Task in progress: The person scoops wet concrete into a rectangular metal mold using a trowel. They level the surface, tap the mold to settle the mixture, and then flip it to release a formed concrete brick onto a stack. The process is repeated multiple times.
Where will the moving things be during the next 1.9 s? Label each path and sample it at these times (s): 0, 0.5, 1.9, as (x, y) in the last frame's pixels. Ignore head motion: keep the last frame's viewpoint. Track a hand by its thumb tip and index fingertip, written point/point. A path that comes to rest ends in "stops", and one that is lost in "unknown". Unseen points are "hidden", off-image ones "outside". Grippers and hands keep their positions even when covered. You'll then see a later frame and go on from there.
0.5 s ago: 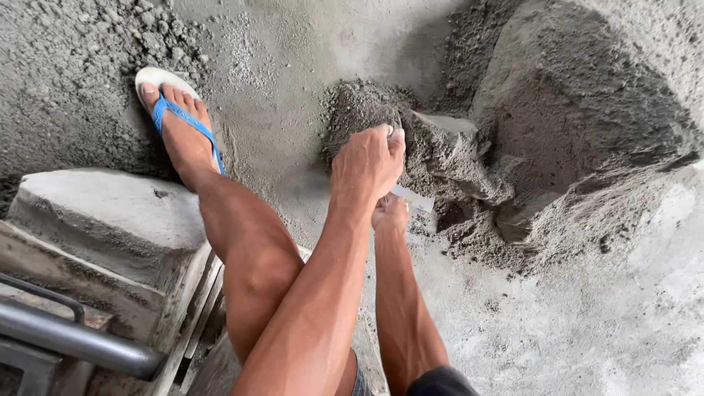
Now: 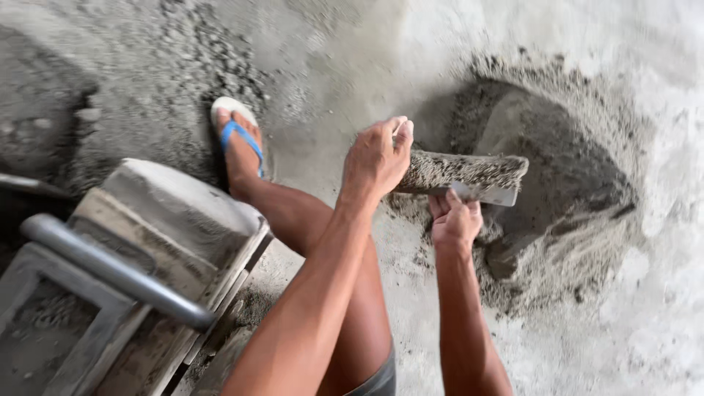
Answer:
flat rectangular metal trowel plate: (460, 183) (145, 214) outside
left hand: (402, 129)/(403, 129) outside outside
right hand: (455, 199)/(467, 195) (167, 238)/(168, 224) outside

